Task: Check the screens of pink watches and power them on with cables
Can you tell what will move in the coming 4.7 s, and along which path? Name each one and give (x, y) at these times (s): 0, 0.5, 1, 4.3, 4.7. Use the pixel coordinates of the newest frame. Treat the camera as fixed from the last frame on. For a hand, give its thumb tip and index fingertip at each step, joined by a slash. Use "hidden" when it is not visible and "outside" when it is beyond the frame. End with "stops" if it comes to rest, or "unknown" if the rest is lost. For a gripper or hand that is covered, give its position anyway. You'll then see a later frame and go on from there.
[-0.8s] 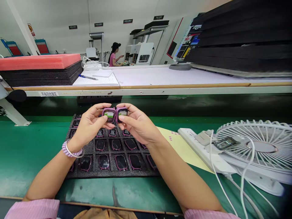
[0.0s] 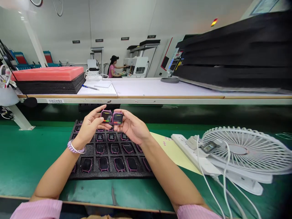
pink smartwatch: (106, 116) (98, 92) (94, 72) (23, 123) (76, 144)
pink smartwatch: (118, 119) (115, 93) (113, 70) (97, 129) (89, 146)
left hand: (107, 119)/(107, 106) (102, 102)/(98, 83) (102, 82)/(95, 60) (23, 122)/(15, 112) (78, 152)/(79, 137)
right hand: (121, 112)/(115, 112) (116, 95)/(112, 84) (113, 80)/(110, 59) (98, 125)/(100, 121) (90, 154)/(88, 140)

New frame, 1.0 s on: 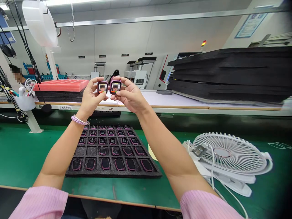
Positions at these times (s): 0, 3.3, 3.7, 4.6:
pink smartwatch: (103, 88) (54, 120) (83, 144) hidden
pink smartwatch: (115, 88) (103, 129) (95, 146) hidden
left hand: (108, 94)/(103, 80) (55, 120)/(49, 113) (85, 151)/(85, 139) (102, 148)/(98, 149)
right hand: (116, 94)/(114, 80) (104, 125)/(104, 123) (96, 152)/(93, 141) (110, 139)/(111, 141)

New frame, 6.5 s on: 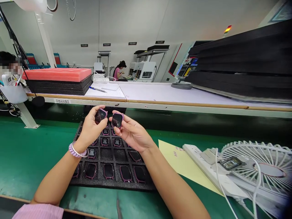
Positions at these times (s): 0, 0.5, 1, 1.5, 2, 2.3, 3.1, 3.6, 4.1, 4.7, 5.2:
pink smartwatch: (101, 116) (104, 117) (103, 117) (103, 117) (105, 117) (105, 118) (105, 118) (104, 117) (108, 117) (111, 121) (111, 121)
pink smartwatch: (117, 120) (119, 122) (121, 122) (122, 121) (123, 121) (122, 122) (121, 122) (118, 122) (120, 121) (123, 122) (123, 122)
left hand: (108, 119)/(105, 107) (109, 121)/(108, 109) (109, 121)/(107, 108) (109, 120)/(106, 108) (111, 121)/(108, 109) (111, 122)/(108, 109) (111, 121)/(108, 109) (111, 119)/(107, 108) (105, 112)/(107, 108) (111, 123)/(109, 112) (113, 122)/(110, 112)

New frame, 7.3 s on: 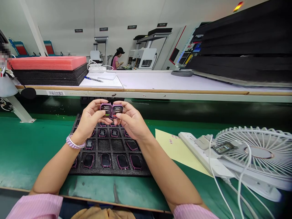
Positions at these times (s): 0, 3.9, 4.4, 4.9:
pink smartwatch: (106, 110) hidden hidden (92, 104)
pink smartwatch: (117, 111) hidden hidden (151, 108)

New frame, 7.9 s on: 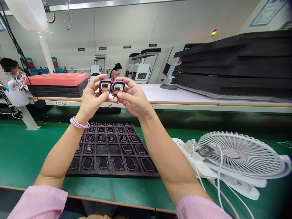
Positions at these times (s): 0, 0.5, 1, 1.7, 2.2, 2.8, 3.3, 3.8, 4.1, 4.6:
pink smartwatch: (105, 86) (105, 108) (106, 113) hidden hidden (97, 123) (104, 144) (114, 149) stops
pink smartwatch: (118, 88) (116, 110) (116, 113) hidden hidden (122, 130) (115, 144) (128, 149) stops
pink smartwatch: (127, 149) (127, 149) (127, 149) (127, 149) (127, 149) (127, 149) (127, 149) (128, 150) (128, 150) (116, 121)
left hand: (114, 93)/(107, 76) (113, 113)/(106, 100) (108, 116)/(107, 106) unknown
right hand: (116, 95)/(115, 80) (116, 115)/(114, 103) (115, 119)/(113, 108) unknown

